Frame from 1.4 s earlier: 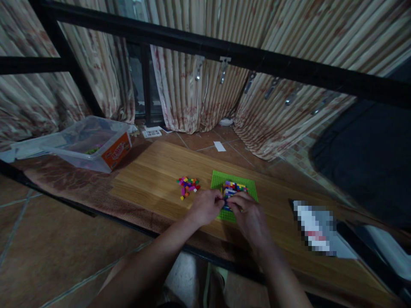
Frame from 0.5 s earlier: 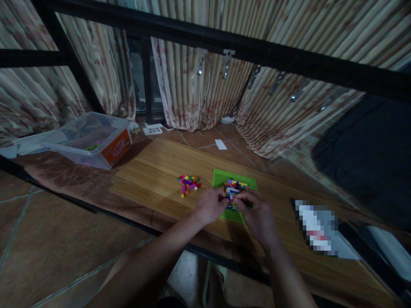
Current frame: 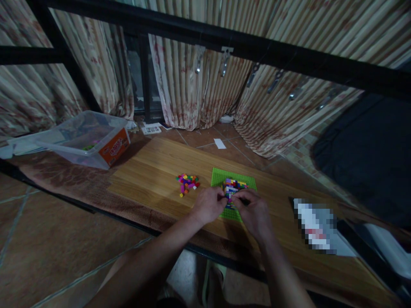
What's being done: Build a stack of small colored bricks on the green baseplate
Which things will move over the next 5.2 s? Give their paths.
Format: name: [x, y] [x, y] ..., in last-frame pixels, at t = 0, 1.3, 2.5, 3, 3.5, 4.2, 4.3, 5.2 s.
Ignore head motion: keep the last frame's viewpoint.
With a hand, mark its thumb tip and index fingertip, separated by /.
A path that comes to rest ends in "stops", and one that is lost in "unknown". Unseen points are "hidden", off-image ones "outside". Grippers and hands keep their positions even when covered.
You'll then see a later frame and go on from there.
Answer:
right hand: [235, 197]/[232, 201] [234, 197]/[231, 200] [250, 188]/[245, 190] [250, 189]/[245, 190] [241, 192]/[245, 188] [240, 193]/[244, 189] [240, 193]/[243, 189] [234, 193]/[235, 187]

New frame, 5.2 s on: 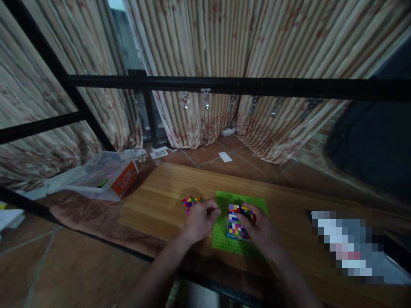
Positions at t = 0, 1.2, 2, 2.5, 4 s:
small yellow brick: hidden [207, 196] [242, 205] [246, 207] [230, 211]
left hand: [217, 211]/[218, 216] [208, 198]/[206, 196] [240, 209]/[238, 207] [221, 204]/[224, 201] [223, 211]/[226, 204]
right hand: [240, 213]/[242, 205] [251, 201]/[247, 200] [245, 206]/[242, 207] [251, 209]/[245, 207] [233, 207]/[227, 210]

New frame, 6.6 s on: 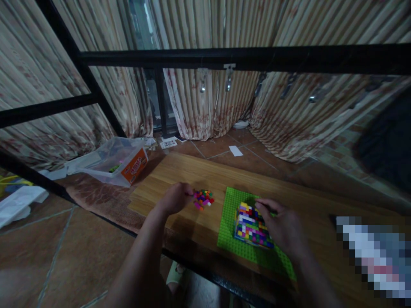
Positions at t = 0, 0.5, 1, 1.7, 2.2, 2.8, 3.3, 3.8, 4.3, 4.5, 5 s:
small red brick: hidden [237, 207] [260, 203] [250, 206] [246, 208] hidden hidden hidden hidden hidden hidden
small dark green brick: hidden hidden hidden hidden hidden hidden hidden [232, 200] [242, 205] [245, 206] [241, 205]
left hand: [193, 199]/[193, 200] [235, 211]/[234, 210] [241, 202]/[238, 202] [227, 195]/[226, 196] [226, 197]/[226, 197] [226, 198]/[227, 199] [217, 197]/[219, 197] [233, 203]/[232, 200] [243, 208]/[243, 209] [244, 207]/[245, 206] [239, 207]/[242, 210]
right hand: [258, 203]/[254, 201] [240, 211]/[235, 209] [261, 206]/[258, 196] [253, 207]/[249, 205] [246, 207]/[246, 205] [243, 207]/[243, 203] [244, 207]/[242, 203] [246, 206]/[244, 199] [244, 208]/[241, 210] [248, 209]/[244, 208] [267, 203]/[267, 200]

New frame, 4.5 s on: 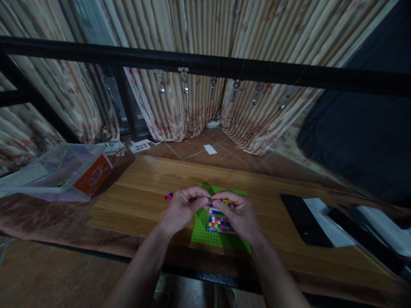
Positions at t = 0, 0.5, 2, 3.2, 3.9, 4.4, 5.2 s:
left hand: [210, 201]/[211, 200] [208, 202]/[211, 204] [216, 197]/[217, 197] [215, 198]/[217, 199] [180, 197]/[188, 194] [182, 201]/[186, 202] [199, 192]/[201, 191]
right hand: [213, 202]/[211, 202] [229, 194]/[230, 191] [221, 196]/[220, 194] [216, 199]/[215, 197] [227, 196]/[225, 194] [227, 196]/[225, 194] [228, 193]/[226, 191]

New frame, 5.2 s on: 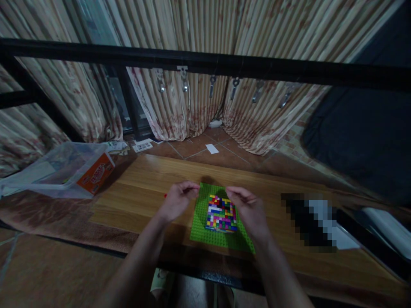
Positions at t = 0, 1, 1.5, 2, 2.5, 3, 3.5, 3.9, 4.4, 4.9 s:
small red brick: [198, 187] [225, 199] [216, 200] stops
left hand: [199, 191]/[201, 190] [204, 185]/[203, 185] [214, 194]/[215, 191] [217, 198]/[218, 194] [216, 198]/[219, 197] [189, 185]/[193, 184] [180, 195]/[188, 193] [187, 188]/[192, 187] [223, 198]/[219, 197] [216, 195]/[217, 194]
right hand: [227, 192]/[226, 190] [227, 200]/[226, 199] [217, 201]/[219, 200] [218, 199]/[218, 200] [218, 201]/[218, 201] [233, 192]/[230, 195] [229, 194]/[227, 196] [231, 192]/[228, 194] [223, 197]/[220, 195] [229, 194]/[227, 193]

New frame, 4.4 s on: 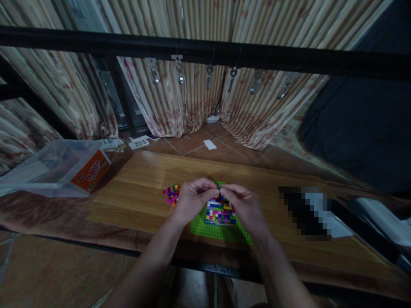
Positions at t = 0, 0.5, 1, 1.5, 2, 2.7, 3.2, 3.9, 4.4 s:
left hand: [221, 192]/[217, 191] [214, 189]/[215, 189] [206, 193]/[210, 192] [206, 193]/[211, 193] [206, 193]/[210, 193] [216, 191]/[214, 184] [209, 186]/[210, 184] [210, 191]/[214, 193] [211, 191]/[215, 193]

